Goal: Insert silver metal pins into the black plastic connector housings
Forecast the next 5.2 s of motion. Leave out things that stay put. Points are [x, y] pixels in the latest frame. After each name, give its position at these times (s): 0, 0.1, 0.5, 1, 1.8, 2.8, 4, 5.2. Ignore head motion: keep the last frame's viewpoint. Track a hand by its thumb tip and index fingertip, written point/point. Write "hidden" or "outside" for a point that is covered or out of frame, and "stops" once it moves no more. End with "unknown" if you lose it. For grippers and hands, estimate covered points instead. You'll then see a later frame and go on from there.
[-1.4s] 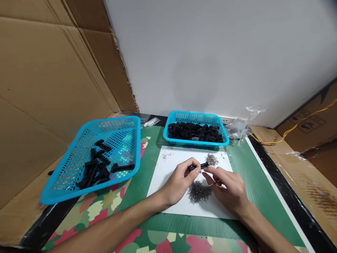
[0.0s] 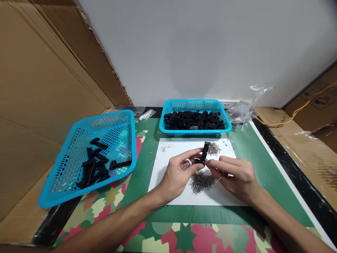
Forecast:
black plastic connector housing: [204, 154] [205, 154] [206, 155] [208, 157] [207, 160] [204, 166] [192, 145] [199, 148]
left hand: [206, 164]/[203, 150] [206, 163]/[203, 151] [207, 165]/[204, 152] [205, 163]/[210, 157] [203, 165]/[203, 160] [205, 170]/[207, 166] [193, 152]/[190, 151] [198, 161]/[198, 158]
right hand: [215, 165]/[206, 168] [215, 165]/[206, 168] [214, 167]/[207, 169] [210, 169]/[205, 168] [212, 162]/[207, 159] [208, 158]/[211, 163] [222, 151]/[220, 154] [217, 158]/[215, 162]

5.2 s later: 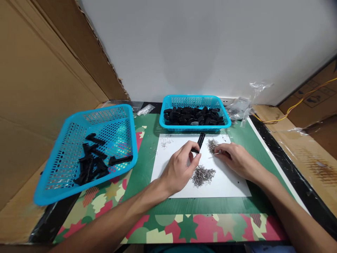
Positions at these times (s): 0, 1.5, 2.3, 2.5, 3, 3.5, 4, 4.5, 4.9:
black plastic connector housing: [200, 143] [199, 145] [205, 161] stops
left hand: [199, 155]/[199, 153] [205, 155]/[206, 159] [208, 165]/[212, 162] [209, 167]/[213, 163] [210, 167]/[214, 163] [208, 166]/[213, 162] stops
right hand: [217, 153]/[214, 157] [206, 156]/[206, 158] [215, 157]/[218, 161] [216, 159]/[217, 162] [215, 158]/[218, 162] [215, 159]/[218, 163] [214, 157]/[217, 162] [214, 156]/[216, 162] [220, 145]/[217, 149]

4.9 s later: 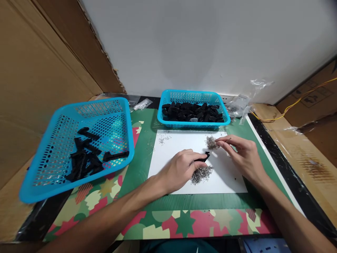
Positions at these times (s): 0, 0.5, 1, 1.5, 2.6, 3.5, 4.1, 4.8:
black plastic connector housing: hidden hidden hidden hidden hidden [91, 136] [120, 126] [189, 150]
left hand: [204, 162]/[210, 159] [203, 163]/[210, 159] [204, 161]/[209, 159] [209, 117]/[208, 113] [199, 79]/[199, 87] [105, 144]/[94, 141] [130, 108]/[130, 112] [197, 138]/[198, 138]
right hand: [219, 142]/[215, 146] [213, 143]/[212, 149] [212, 143]/[210, 150] [232, 130]/[225, 139] [238, 132]/[225, 140] [223, 146]/[219, 156] [204, 162]/[201, 165] [205, 159]/[204, 161]

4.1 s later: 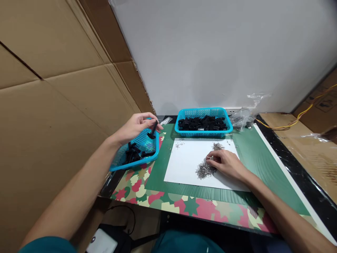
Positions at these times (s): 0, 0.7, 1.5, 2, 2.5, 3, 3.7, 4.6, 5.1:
black plastic connector housing: [153, 130] [194, 148] [196, 143] [197, 144] [197, 143] [196, 142] [199, 145] [199, 145] [198, 142]
left hand: [158, 120]/[158, 123] [199, 139]/[202, 141] [202, 144]/[203, 138] [201, 147]/[202, 137] [201, 148]/[199, 138] [202, 146]/[203, 148] [208, 152]/[207, 153] [206, 151]/[205, 155] [200, 149]/[204, 147]
right hand: [208, 161]/[207, 164] [211, 159]/[210, 160] [211, 159]/[211, 161] [212, 159]/[214, 163] [214, 158]/[213, 159] [216, 156]/[218, 161] [207, 151]/[208, 153] [212, 155]/[208, 153] [213, 152]/[212, 154]

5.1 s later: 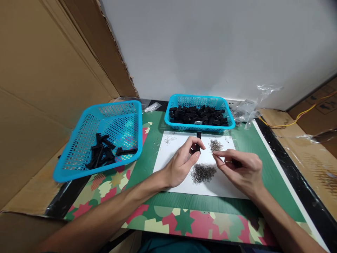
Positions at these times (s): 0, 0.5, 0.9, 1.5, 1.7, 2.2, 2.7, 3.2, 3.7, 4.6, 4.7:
black plastic connector housing: [197, 143] [207, 147] [209, 147] [210, 148] [210, 148] [212, 149] [213, 150] [211, 154] [208, 155] [202, 159] [202, 159]
thin silver metal rod: hidden hidden hidden [215, 166] [214, 166] hidden hidden hidden hidden [213, 147] [213, 147]
left hand: [201, 152]/[204, 149] [208, 159]/[207, 147] [208, 158]/[207, 148] [208, 157]/[207, 148] [207, 158]/[207, 149] [207, 155]/[209, 151] [207, 154]/[211, 156] [207, 160]/[207, 152] [203, 159]/[205, 155] [205, 161]/[206, 159] [205, 162]/[207, 160]
right hand: [217, 157]/[215, 158] [215, 157]/[211, 160] [215, 157]/[214, 164] [214, 158]/[213, 164] [214, 159]/[211, 163] [211, 159]/[209, 159] [216, 157]/[209, 160] [214, 155]/[208, 159] [218, 149]/[211, 148] [205, 153]/[208, 154] [205, 154]/[208, 154]

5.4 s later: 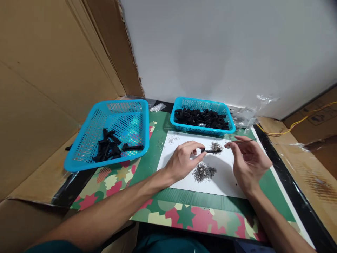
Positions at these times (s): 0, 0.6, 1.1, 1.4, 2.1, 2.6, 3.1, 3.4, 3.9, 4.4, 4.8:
black plastic connector housing: [211, 151] [197, 134] [196, 136] [195, 138] [205, 141] [206, 143] [198, 138] [199, 139] [200, 150] [204, 154] [206, 154]
thin silver metal rod: [244, 141] hidden hidden hidden hidden hidden hidden hidden [209, 146] [215, 149] [213, 147]
left hand: [204, 152]/[205, 149] [197, 141]/[195, 138] [197, 143]/[200, 146] [196, 145]/[200, 148] [207, 149]/[208, 153] [206, 149]/[202, 152] [203, 146]/[201, 150] [202, 147]/[202, 151] [207, 153]/[208, 149] [212, 161]/[209, 156] [212, 160]/[209, 156]
right hand: [229, 145]/[231, 143] [223, 147]/[221, 147] [221, 139]/[222, 141] [215, 136]/[217, 139] [211, 152]/[212, 154] [205, 152]/[203, 150] [204, 146]/[203, 149] [204, 146]/[204, 150] [211, 149]/[211, 152] [214, 152]/[212, 156] [212, 151]/[211, 154]

